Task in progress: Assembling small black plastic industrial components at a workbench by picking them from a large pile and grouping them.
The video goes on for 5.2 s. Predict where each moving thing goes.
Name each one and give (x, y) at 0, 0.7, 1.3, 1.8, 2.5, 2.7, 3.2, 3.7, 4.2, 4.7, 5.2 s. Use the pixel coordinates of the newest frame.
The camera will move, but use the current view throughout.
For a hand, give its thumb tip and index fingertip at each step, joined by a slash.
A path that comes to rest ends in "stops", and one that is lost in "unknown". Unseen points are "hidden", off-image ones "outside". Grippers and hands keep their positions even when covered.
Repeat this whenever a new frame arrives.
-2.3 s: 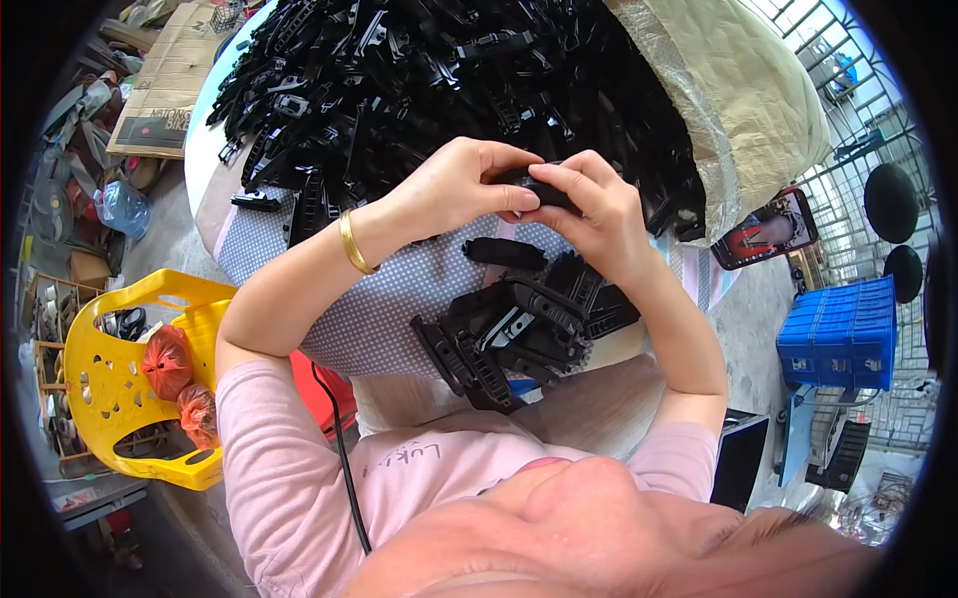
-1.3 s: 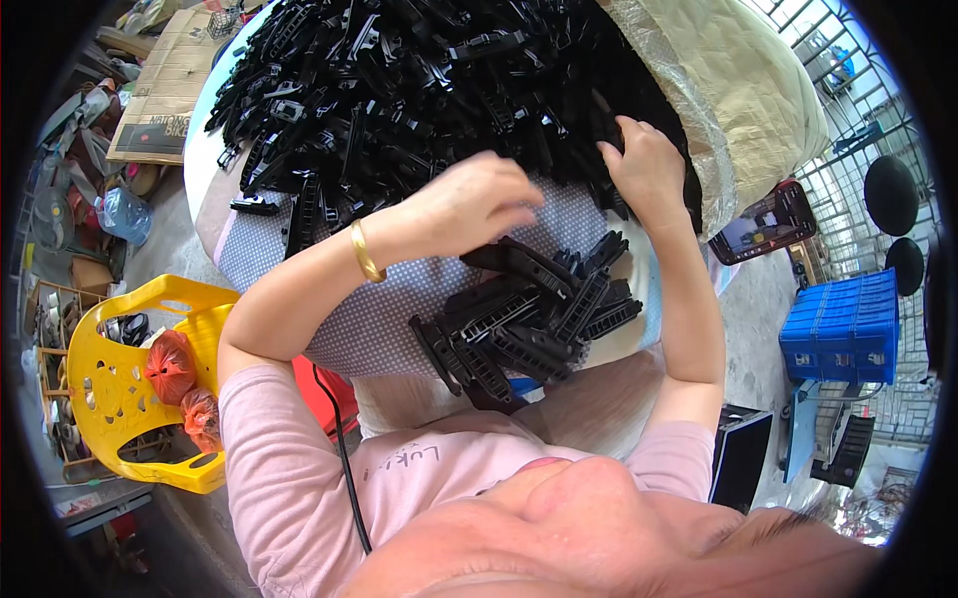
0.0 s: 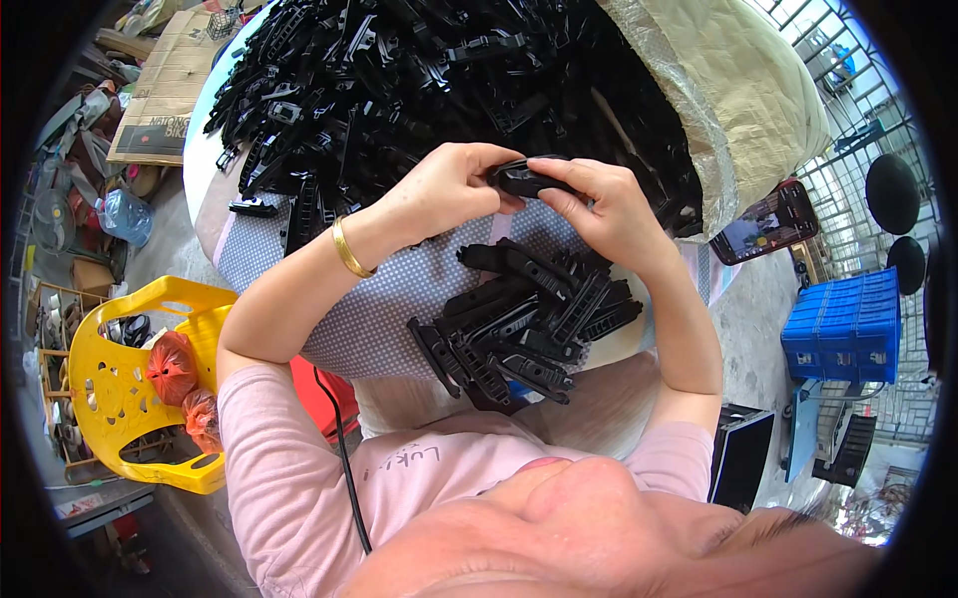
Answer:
black plastic clip: (527, 178) (533, 184) (554, 272) hidden hidden hidden hidden hidden hidden hidden hidden
black plastic clip: hidden hidden (604, 134) (618, 132) (551, 166) (539, 169) (541, 173) (532, 173) (545, 170) (546, 171) (509, 275)
left hand: (507, 192)/(525, 164) (520, 201)/(526, 172) (552, 144)/(531, 128) (534, 118)/(517, 96) (522, 186)/(534, 152) (530, 186)/(528, 141) (529, 190)/(530, 145) (528, 190)/(527, 148) (526, 189)/(544, 144) (530, 186)/(544, 146) (516, 189)/(532, 161)
right hand: (548, 195)/(533, 160) (547, 205)/(551, 171) (595, 142)/(608, 124) (608, 139)/(607, 103) (548, 181)/(554, 146) (543, 189)/(548, 150) (546, 196)/(557, 163) (539, 199)/(553, 164) (551, 200)/(562, 153) (554, 201)/(558, 161) (584, 169)/(603, 146)

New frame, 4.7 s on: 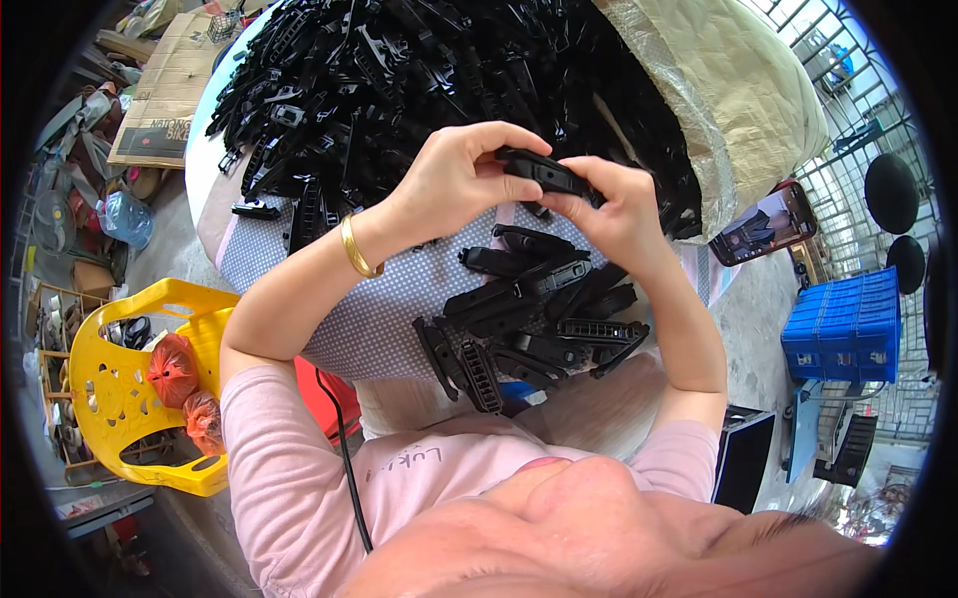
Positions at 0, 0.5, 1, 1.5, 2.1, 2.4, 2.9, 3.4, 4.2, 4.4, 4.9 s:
black plastic clip: (548, 175) (511, 277) (511, 277) (511, 277) (511, 277) hidden hidden hidden hidden hidden hidden
black plastic clip: hidden (599, 163) (584, 160) (549, 181) (539, 188) (544, 256) (545, 272) stops
black plastic clip: hidden hidden hidden hidden hidden hidden (563, 134) (517, 151) (568, 158) (546, 162) (543, 170)
left hand: (532, 189)/(545, 150) (517, 192)/(533, 165) (535, 197)/(528, 165) (533, 194)/(536, 143) (520, 206)/(536, 169) (535, 267)/(554, 240) (527, 177)/(525, 131) (520, 175)/(524, 135) (533, 190)/(542, 143) (529, 174)/(523, 134) (523, 172)/(520, 142)
right hand: (555, 204)/(558, 164) (584, 172)/(603, 149) (582, 184)/(599, 133) (546, 197)/(557, 161) (548, 210)/(557, 172) (606, 137)/(600, 126) (605, 138)/(604, 133) (584, 201)/(603, 175) (577, 183)/(582, 130) (557, 191)/(561, 142) (543, 193)/(547, 149)

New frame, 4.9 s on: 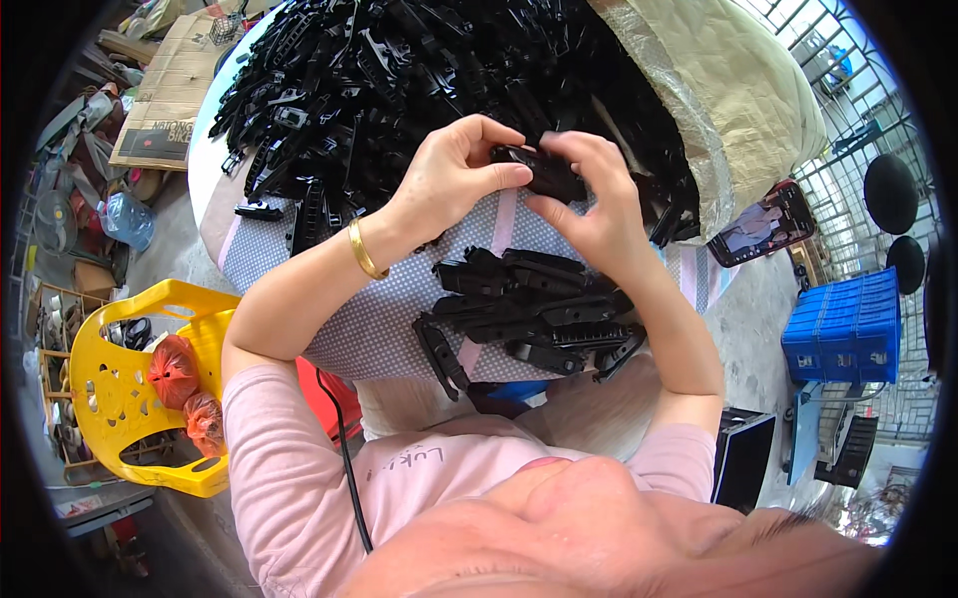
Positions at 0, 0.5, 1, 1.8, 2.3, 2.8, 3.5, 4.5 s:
black plastic clip: (542, 172) (543, 176) (546, 237) stops
black plastic clip: hidden hidden hidden (594, 130) (559, 139) (556, 145) (563, 164) (548, 273)
left hand: (521, 174)/(519, 144) (524, 185)/(528, 152) (543, 253)/(551, 227) (549, 178)/(553, 147) (525, 131)/(539, 114) (535, 139)/(528, 131) (553, 182)/(567, 134) (543, 199)/(561, 194)
right hand: (542, 195)/(546, 151) (538, 202)/(550, 160) (625, 173)/(623, 143) (622, 151)/(616, 116) (580, 165)/(580, 133) (576, 175)/(579, 144) (551, 199)/(559, 151) (584, 178)/(590, 138)

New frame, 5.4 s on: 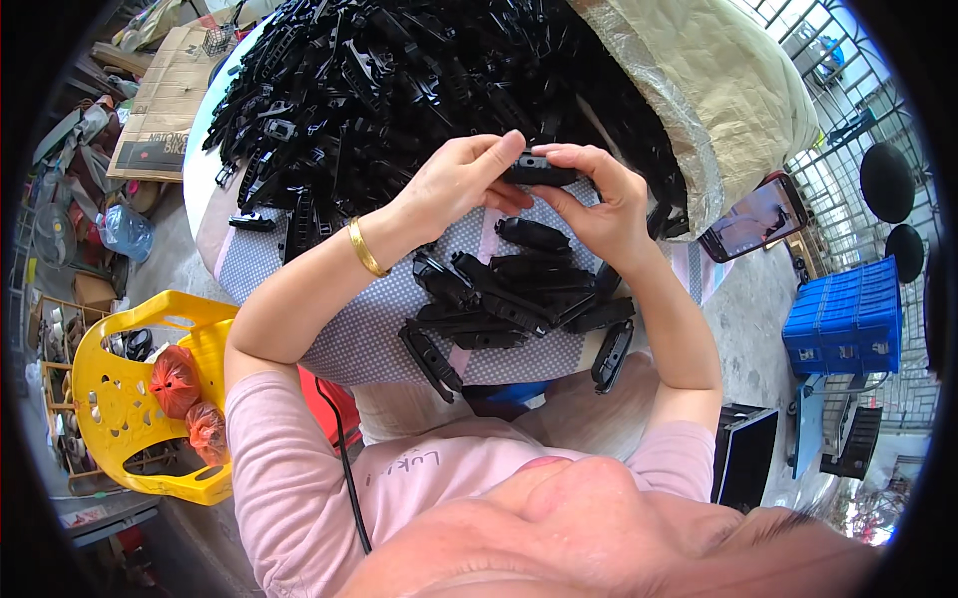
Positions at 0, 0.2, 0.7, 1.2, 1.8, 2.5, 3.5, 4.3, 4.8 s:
black plastic clip: (536, 169) (527, 166) (533, 181) (552, 214) (530, 245) stops
black plastic clip: hidden hidden hidden hidden (559, 199) (538, 157) (550, 250) (532, 269) (532, 269)
left hand: (521, 143)/(528, 159) (531, 178)/(527, 156) (530, 205)/(531, 166) (538, 246)/(556, 207) (476, 177)/(501, 168) (512, 164)/(527, 134) (531, 259)/(552, 223) (513, 146)/(516, 155) (519, 189)/(518, 152)
right hand: (536, 197)/(546, 163) (536, 194)/(549, 162) (537, 211)/(539, 155) (593, 168)/(588, 144) (563, 213)/(567, 171) (543, 186)/(551, 152) (597, 150)/(592, 126) (561, 176)/(544, 154) (539, 186)/(556, 139)

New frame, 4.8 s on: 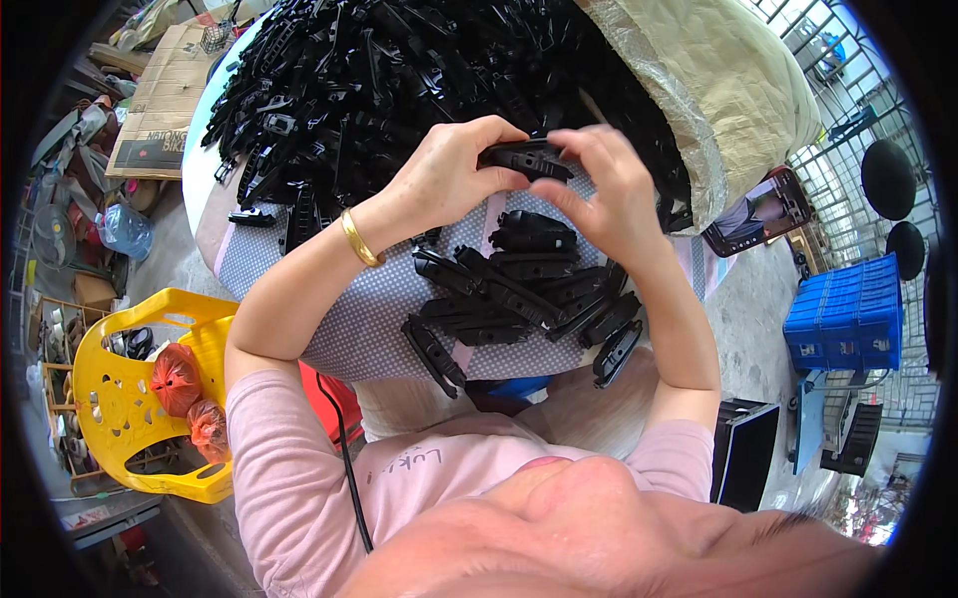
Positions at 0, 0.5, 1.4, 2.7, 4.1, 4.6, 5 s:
black plastic clip: (527, 158) (540, 173) (541, 245) (541, 245) hidden hidden hidden
black plastic clip: hidden hidden (552, 162) (525, 146) (563, 269) stops
black plastic clip: hidden hidden hidden hidden (582, 185) (545, 155) (531, 150)
left hand: (522, 182)/(521, 145) (529, 192)/(532, 159) (484, 181)/(511, 156) (504, 147)/(513, 114) (538, 238)/(549, 225) (498, 156)/(512, 132) (523, 160)/(529, 129)
right hand: (543, 179)/(559, 132) (552, 200)/(561, 156) (550, 185)/(562, 162) (537, 161)/(538, 138) (578, 190)/(590, 161) (560, 160)/(545, 143) (548, 152)/(539, 137)

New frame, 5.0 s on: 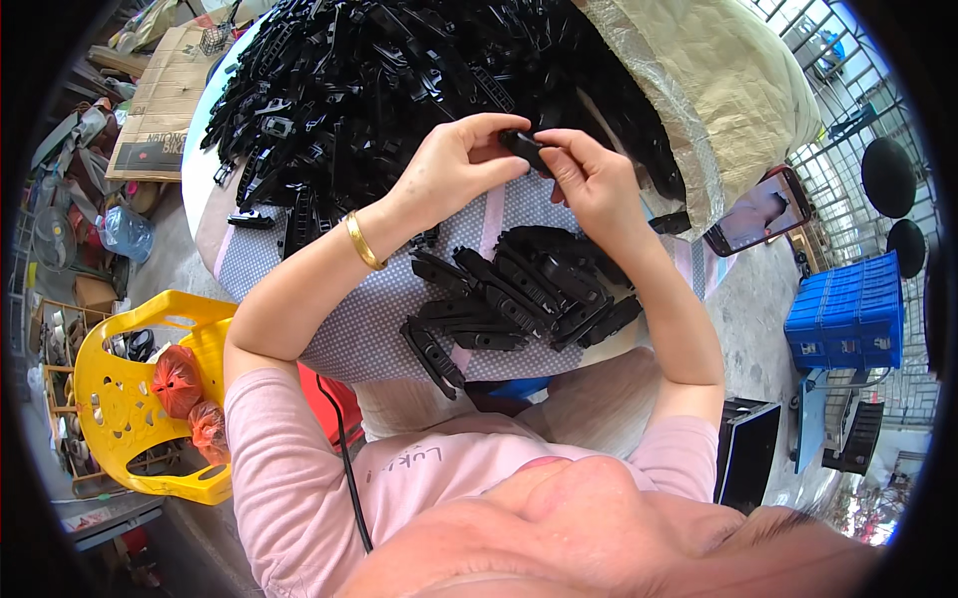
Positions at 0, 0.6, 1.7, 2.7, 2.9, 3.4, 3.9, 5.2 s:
black plastic clip: (528, 151) (533, 155) (538, 197) hidden hidden hidden hidden hidden
black plastic clip: hidden hidden hidden (537, 173) (522, 176) (534, 180) (554, 244) (576, 261)
left hand: (521, 161)/(527, 129) (520, 175)/(528, 136) (511, 138)/(507, 130) (521, 158)/(520, 160) (519, 184)/(518, 162) (509, 193)/(530, 154) (540, 271)/(559, 236) (536, 159)/(519, 136)
right hand: (545, 152)/(536, 137) (537, 186)/(551, 147) (558, 135)/(564, 113) (525, 194)/(519, 129) (525, 196)/(516, 131) (532, 206)/(535, 157) (584, 136)/(586, 121) (568, 157)/(570, 124)

